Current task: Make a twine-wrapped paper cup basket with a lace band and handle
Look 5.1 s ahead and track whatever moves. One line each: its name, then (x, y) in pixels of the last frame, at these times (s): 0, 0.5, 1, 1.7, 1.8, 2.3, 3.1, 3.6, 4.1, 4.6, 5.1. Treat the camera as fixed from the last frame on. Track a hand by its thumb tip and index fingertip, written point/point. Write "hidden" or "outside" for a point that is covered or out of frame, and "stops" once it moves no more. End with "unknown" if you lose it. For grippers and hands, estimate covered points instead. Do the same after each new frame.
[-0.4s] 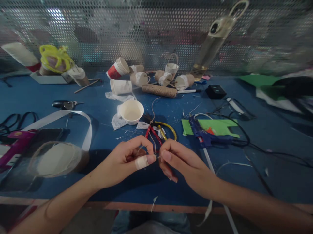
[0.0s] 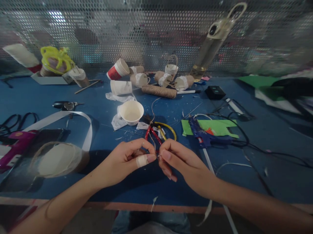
left hand: (155, 156)/(150, 159) (154, 157)/(151, 158) (157, 159)/(149, 161) (154, 156)/(154, 160) (154, 155)/(154, 160) (157, 161)/(151, 159) (155, 162)/(151, 161) (158, 163)/(153, 158) (158, 163)/(153, 162) (154, 160)/(149, 162) (155, 161)/(149, 162)
right hand: (162, 150)/(164, 161) (161, 148)/(163, 159) (161, 150)/(163, 161) (161, 149)/(163, 160) (161, 149)/(163, 160) (159, 151)/(160, 160) (159, 156)/(160, 162) (158, 157)/(162, 164) (157, 159)/(160, 166) (161, 158)/(162, 166) (161, 156)/(161, 164)

